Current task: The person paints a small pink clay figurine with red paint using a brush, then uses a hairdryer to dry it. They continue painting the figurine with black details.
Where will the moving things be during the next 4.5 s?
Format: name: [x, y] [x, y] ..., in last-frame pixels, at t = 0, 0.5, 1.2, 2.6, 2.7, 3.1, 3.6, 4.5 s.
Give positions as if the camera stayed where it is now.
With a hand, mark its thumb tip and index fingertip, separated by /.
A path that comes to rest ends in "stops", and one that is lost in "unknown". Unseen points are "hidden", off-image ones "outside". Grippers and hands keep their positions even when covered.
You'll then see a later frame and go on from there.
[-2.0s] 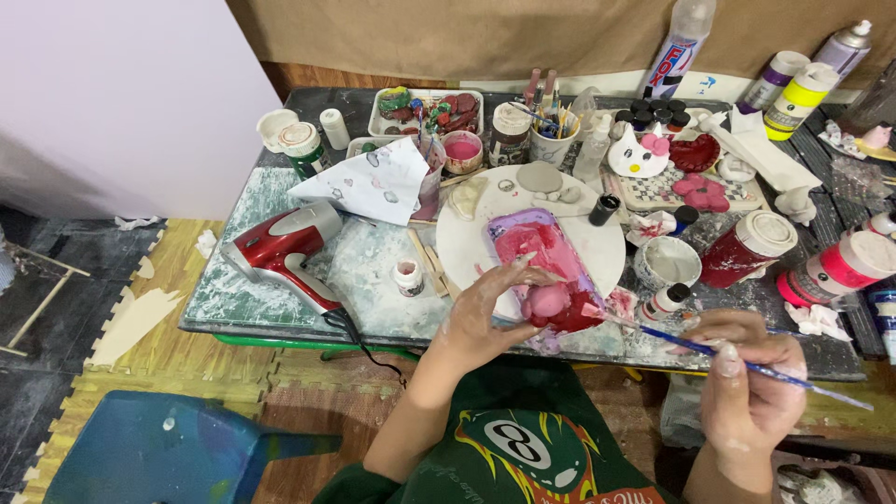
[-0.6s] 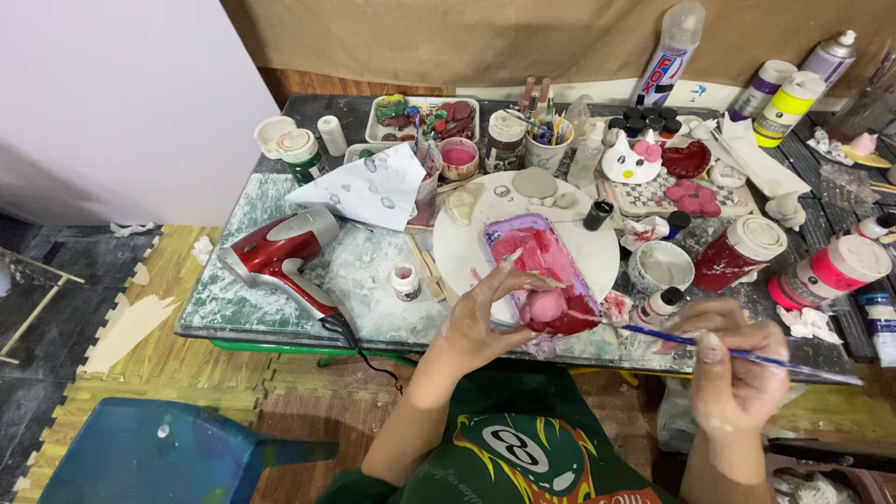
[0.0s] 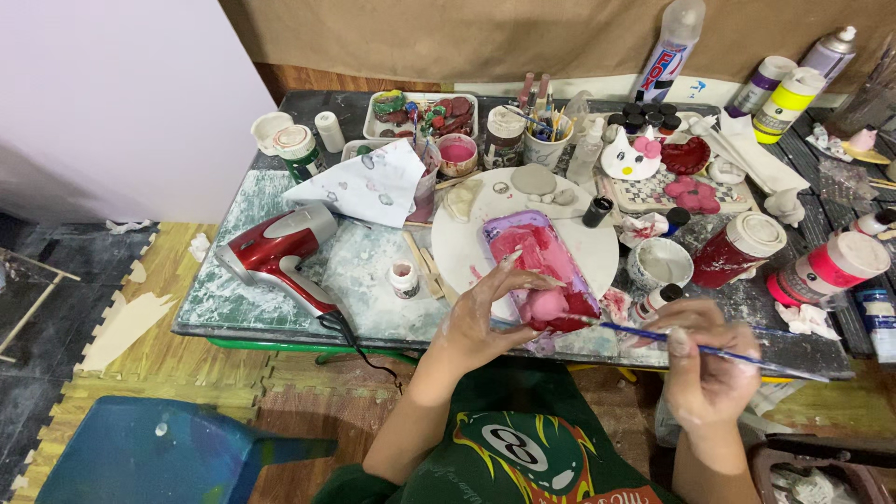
long blue paintbrush: [692, 346] [699, 357] [686, 356] [686, 373] [666, 376] [665, 371] [666, 392] [669, 375]
right hand: [679, 334]/[696, 337] [678, 339]/[693, 342] [669, 339]/[688, 344] [676, 359]/[695, 360] [653, 361]/[664, 365] [661, 355]/[679, 359] [650, 374]/[665, 376] [661, 361]/[666, 365]

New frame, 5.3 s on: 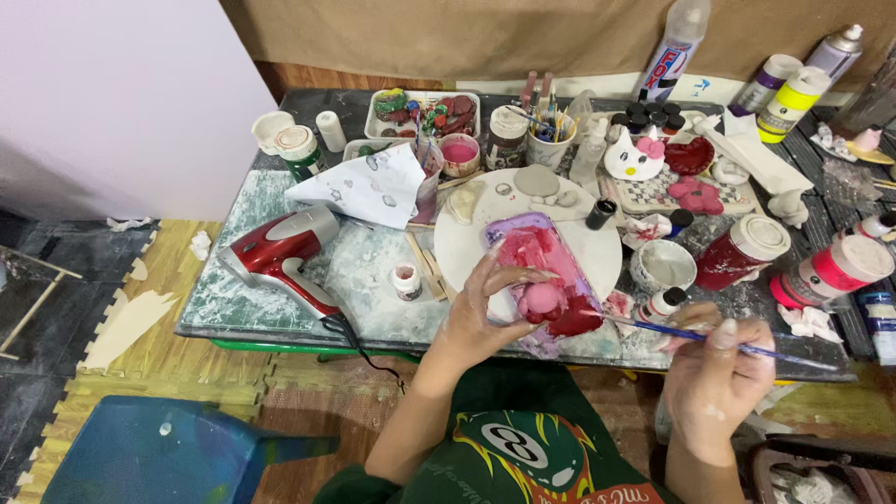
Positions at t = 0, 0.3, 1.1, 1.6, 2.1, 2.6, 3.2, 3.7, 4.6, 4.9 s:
long blue paintbrush: [704, 337] [676, 343] [703, 308] [683, 323] [682, 355] [666, 356] [668, 363] [647, 386] [705, 371] [681, 348]
left hand: [535, 330]/[495, 249] [535, 326]/[501, 251] [541, 324]/[508, 274] [535, 325]/[493, 252] [539, 328]/[477, 246] [542, 328]/[481, 243] [545, 330]/[487, 242] [544, 326]/[490, 239] [542, 330]/[474, 236] [541, 329]/[472, 235]
right hand: [723, 331]/[714, 346] [673, 322]/[677, 336] [679, 283]/[685, 314] [656, 294]/[663, 316] [662, 331]/[669, 333] [656, 337]/[663, 341] [657, 337]/[661, 341] [625, 373]/[642, 371] [710, 363]/[716, 361] [690, 332]/[689, 343]

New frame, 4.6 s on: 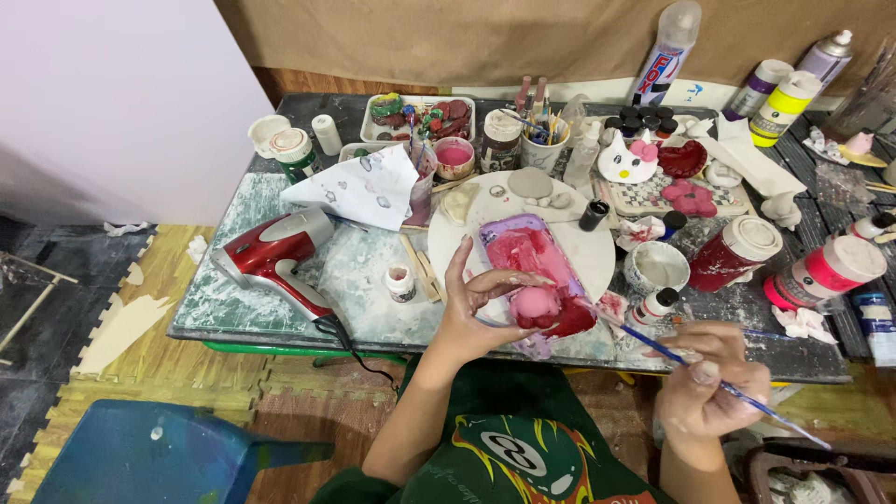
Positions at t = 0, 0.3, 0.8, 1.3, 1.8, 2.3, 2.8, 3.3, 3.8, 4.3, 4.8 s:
small pink and red clay figurine: [536, 307] [536, 307] [536, 306] [541, 296] [541, 297] [542, 301] [544, 310] [543, 318] [552, 327] stops
long blue paintbrush: [697, 371] [674, 348] [688, 344] [706, 351] [646, 376] [655, 370] [679, 365] [720, 349] [715, 316] [689, 309] [706, 320]
left hand: [536, 331]/[469, 238] [536, 330]/[467, 237] [535, 331]/[469, 240] [539, 326]/[494, 237] [536, 326]/[505, 237] [541, 331]/[480, 233] [547, 332]/[475, 226] [541, 343]/[485, 235] [554, 354]/[497, 241] stops
right hand: [702, 363]/[709, 362] [682, 332]/[682, 344] [704, 319]/[688, 344] [716, 335]/[716, 345] [612, 342]/[634, 351] [642, 342]/[651, 347] [665, 342]/[674, 349] [750, 348]/[741, 356] [705, 309]/[709, 315] [659, 310]/[665, 312] [669, 319]/[673, 319]

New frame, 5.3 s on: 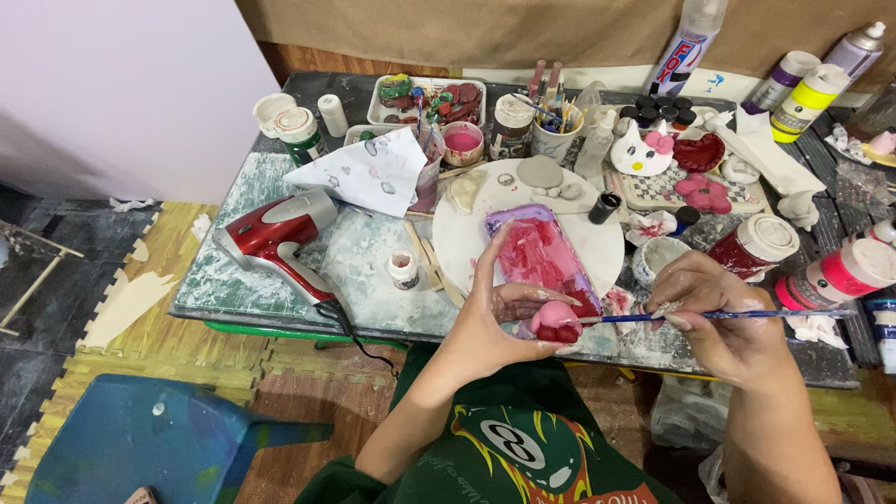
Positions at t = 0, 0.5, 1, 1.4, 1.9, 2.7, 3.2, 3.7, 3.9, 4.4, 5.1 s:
small pink and red clay figurine: [556, 322] [555, 321] [553, 318] [552, 318] [551, 317] [557, 306] [550, 299] stops
long blue paintbrush: [708, 316] [707, 311] [700, 303] [722, 310] [716, 311] [725, 304] [703, 318] [692, 317] [694, 310] [676, 352] [697, 345]
left hand: [555, 349]/[504, 228] [555, 348]/[502, 230] [553, 344]/[501, 228] [551, 343]/[498, 228] [549, 341]/[498, 226] [553, 332]/[503, 224] [542, 328]/[507, 232] [543, 329]/[501, 247] [539, 326]/[496, 248] [539, 324]/[493, 247] [545, 325]/[487, 237]
right hand: [672, 315]/[681, 317] [671, 308]/[683, 312] [659, 304]/[671, 308] [689, 306]/[695, 308] [687, 307]/[696, 310] [710, 295]/[719, 294] [704, 306]/[702, 317] [680, 293]/[680, 313] [693, 291]/[688, 311] [679, 341]/[680, 342] [700, 339]/[696, 341]

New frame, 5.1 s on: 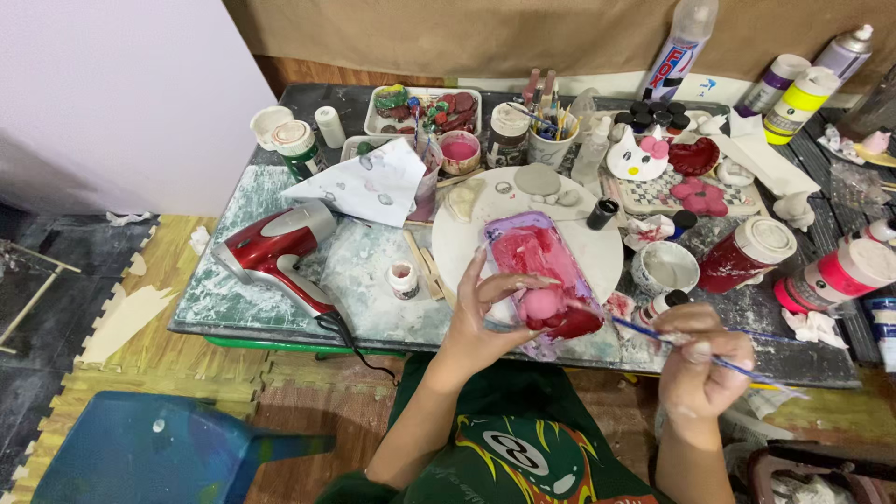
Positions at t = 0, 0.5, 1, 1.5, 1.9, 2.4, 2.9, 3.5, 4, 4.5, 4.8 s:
small pink and red clay figurine: [542, 307] [536, 313] [518, 316] [513, 314] [504, 313] [508, 321] [507, 319] [506, 309] stops
long blue paintbrush: [689, 350] [708, 349] [657, 383] [637, 392] [634, 405] [644, 403] [634, 393] [643, 393] [629, 383] [644, 387] [645, 389]
left hand: [540, 333]/[480, 247] [539, 336]/[469, 237] [539, 350]/[495, 246] [499, 335]/[520, 255] [486, 333]/[518, 259] [495, 339]/[518, 271] [500, 342]/[521, 270] [487, 325]/[522, 262] stops
right hand: [691, 344]/[688, 345] [735, 348]/[725, 356] [666, 388]/[676, 377] [640, 400]/[641, 386] [642, 406]/[642, 393] [647, 408]/[649, 391] [629, 394]/[637, 383] [640, 394]/[645, 382] [626, 384]/[633, 375] [636, 381]/[638, 373] [633, 385]/[640, 375]

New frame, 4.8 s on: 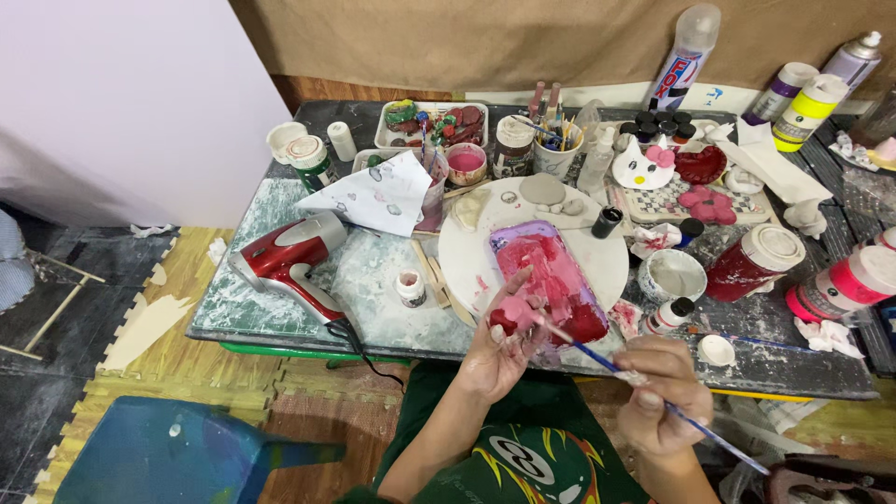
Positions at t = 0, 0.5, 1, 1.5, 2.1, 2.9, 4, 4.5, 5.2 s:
long blue paintbrush: [648, 392] [646, 392] [654, 362] [645, 369] [640, 379] [636, 378] [646, 361] [666, 325] [665, 328]
left hand: [496, 328]/[526, 271] [507, 340]/[526, 273] [500, 310]/[531, 283] [503, 312]/[528, 294] [503, 309]/[516, 277] [507, 311]/[516, 279] [501, 314]/[512, 279] [504, 315]/[517, 282] [508, 314]/[522, 278]
right hand: [636, 388]/[643, 378] [637, 388]/[642, 379] [652, 351]/[662, 355] [640, 362]/[645, 363] [620, 365]/[634, 364] [620, 359]/[619, 372] [635, 345]/[646, 348] [623, 314]/[633, 319] [643, 315]/[654, 322]

